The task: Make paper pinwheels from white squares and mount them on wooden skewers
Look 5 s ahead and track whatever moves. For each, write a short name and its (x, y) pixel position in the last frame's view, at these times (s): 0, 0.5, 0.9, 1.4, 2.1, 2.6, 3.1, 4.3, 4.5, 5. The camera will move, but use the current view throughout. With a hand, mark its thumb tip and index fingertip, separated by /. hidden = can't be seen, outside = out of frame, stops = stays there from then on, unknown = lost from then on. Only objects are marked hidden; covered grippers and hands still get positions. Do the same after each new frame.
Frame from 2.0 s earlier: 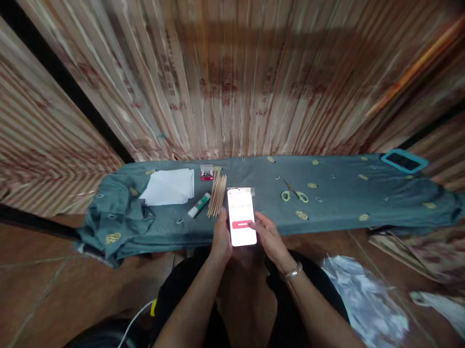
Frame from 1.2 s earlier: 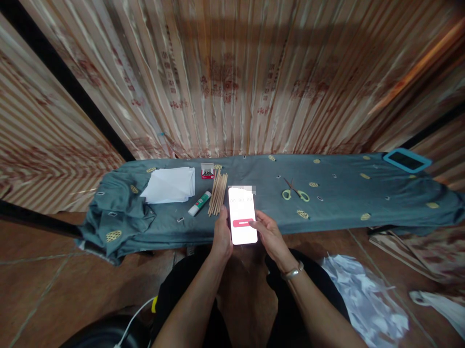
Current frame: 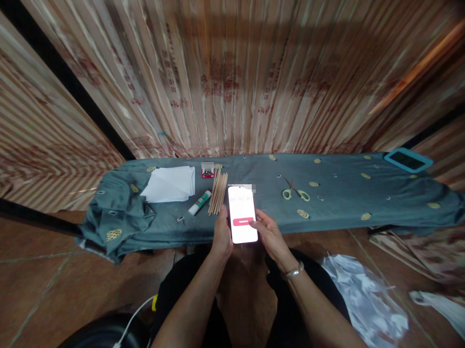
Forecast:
smartphone: (243, 214) (243, 214) (243, 214) (243, 214) (241, 209) (244, 200) (267, 202) (358, 190) (356, 188) (356, 186)
left hand: (225, 204)/(237, 203) (225, 204)/(237, 204) (225, 204)/(237, 204) (225, 204)/(237, 203) (225, 200)/(237, 201) (228, 192)/(239, 192) (251, 194)/(264, 196) (245, 198)/(249, 200) stops
right hand: (249, 221)/(246, 210) (249, 221)/(246, 210) (249, 221)/(246, 210) (249, 221)/(246, 210) (250, 220)/(252, 204) (240, 225)/(261, 203) (261, 221)/(285, 205) (348, 194)/(378, 196) (346, 192)/(375, 194) (345, 186)/(372, 193)

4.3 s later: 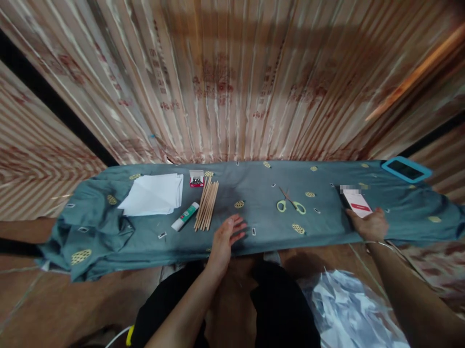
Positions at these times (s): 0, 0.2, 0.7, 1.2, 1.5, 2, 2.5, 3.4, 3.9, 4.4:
smartphone: (356, 202) (354, 200) (354, 197) (349, 193) (353, 197) stops
green-handled scissors: (289, 202) (289, 202) (289, 202) (289, 202) (286, 199) (285, 199) (279, 200) (257, 201) (251, 199) (253, 199)
left hand: (232, 217)/(239, 217) (232, 219)/(236, 218) (231, 216)/(236, 216) (234, 209)/(238, 209) (240, 207)/(243, 208) (251, 212)/(252, 213) (232, 216)/(237, 215) (219, 217)/(222, 208) (173, 210)/(171, 197) (168, 205)/(172, 201)
right hand: (346, 207)/(377, 210) (343, 204)/(374, 207) (342, 198)/(370, 205) (335, 201)/(358, 196) (294, 200)/(306, 193) (277, 207)/(285, 198) (274, 208)/(279, 198) (253, 209)/(255, 200) (248, 205)/(252, 195) (251, 208)/(252, 200)

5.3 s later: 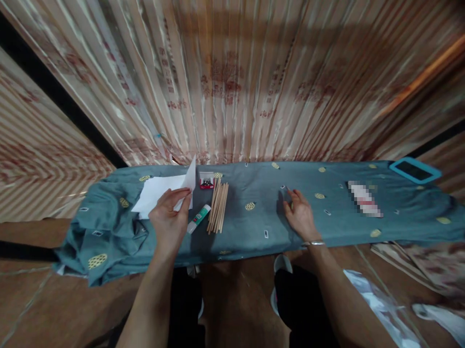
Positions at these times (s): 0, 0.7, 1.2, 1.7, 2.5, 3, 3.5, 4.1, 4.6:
green-handled scissors: (289, 197) (298, 201) stops
white paper square: (187, 184) (254, 208) (261, 215) (261, 210) (257, 208) stops
left hand: (188, 194)/(191, 193) (253, 231)/(256, 221) (245, 229)/(251, 229) (253, 230)/(253, 219) (240, 221)/(246, 214) (239, 218)/(243, 213) (265, 242)/(264, 221) stops
right hand: (286, 202)/(286, 191) (270, 224)/(262, 218) (283, 230)/(279, 211) (275, 222)/(269, 222) (264, 207)/(264, 206) (266, 205)/(264, 206) (266, 204)/(264, 206) (266, 204)/(264, 205) (265, 205)/(267, 199)

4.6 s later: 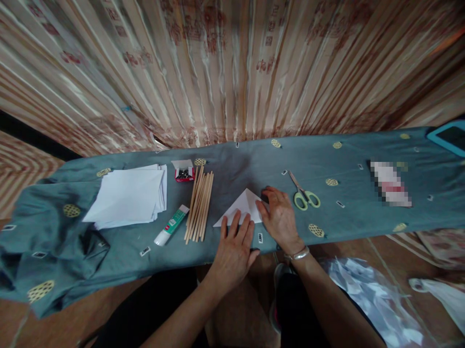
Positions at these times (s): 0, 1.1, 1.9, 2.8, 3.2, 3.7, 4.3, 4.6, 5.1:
white paper square: (243, 208) (251, 210) (255, 211) (258, 218) (263, 216) (269, 234) (267, 238) (260, 234) (251, 223)
left hand: (259, 250)/(255, 224) (236, 258)/(232, 232) (241, 247)/(235, 219) (240, 229)/(241, 203) (246, 230)/(256, 231) (247, 228)/(249, 237) (244, 242)/(255, 243) (241, 252)/(248, 250) (236, 240)/(237, 243)
right hand: (258, 202)/(261, 193) (296, 214)/(292, 197) (281, 213)/(278, 199) (273, 222)/(269, 206) (293, 246)/(274, 232) (309, 248)/(289, 229) (285, 255)/(273, 247) (282, 252)/(272, 249) (267, 221)/(269, 224)

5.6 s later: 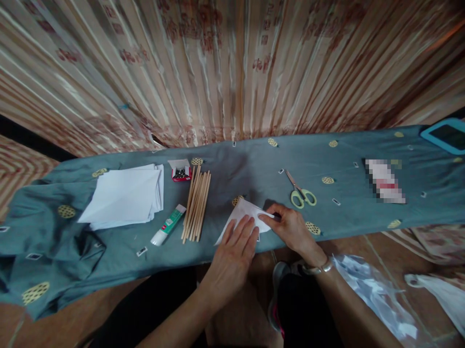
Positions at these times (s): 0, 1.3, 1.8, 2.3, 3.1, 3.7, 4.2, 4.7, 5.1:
white paper square: (245, 215) (248, 214) (249, 213) (251, 220) (247, 223) (262, 236) (256, 218) (255, 213) (245, 206)
left hand: (252, 249)/(260, 230) (258, 254)/(254, 223) (260, 257)/(254, 224) (235, 261)/(235, 232) (224, 273)/(220, 244) (246, 246)/(239, 230) (237, 225)/(236, 225) (235, 219)/(237, 216) (226, 213)/(224, 204)
right hand: (262, 214)/(266, 219) (261, 212)/(264, 216) (257, 225)/(260, 203) (282, 221)/(287, 202) (265, 225)/(264, 211) (284, 225)/(284, 224) (294, 213)/(286, 205) (262, 222)/(260, 212) (300, 195)/(303, 189)

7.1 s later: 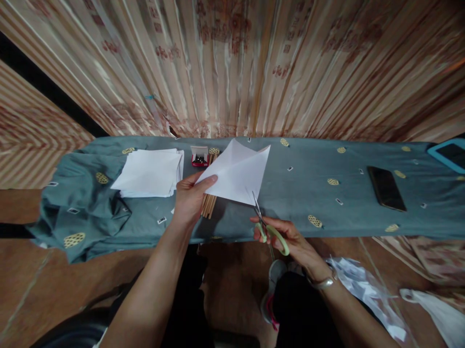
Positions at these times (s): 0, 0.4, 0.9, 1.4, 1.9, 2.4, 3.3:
white paper square: (237, 173) (240, 173) (241, 174) (240, 176) (241, 176) (241, 177) (246, 181)
left hand: (219, 177)/(214, 170) (222, 180)/(218, 173) (223, 179)/(219, 174) (223, 180)/(220, 175) (223, 180)/(219, 175) (223, 180)/(219, 175) (228, 183)/(224, 178)

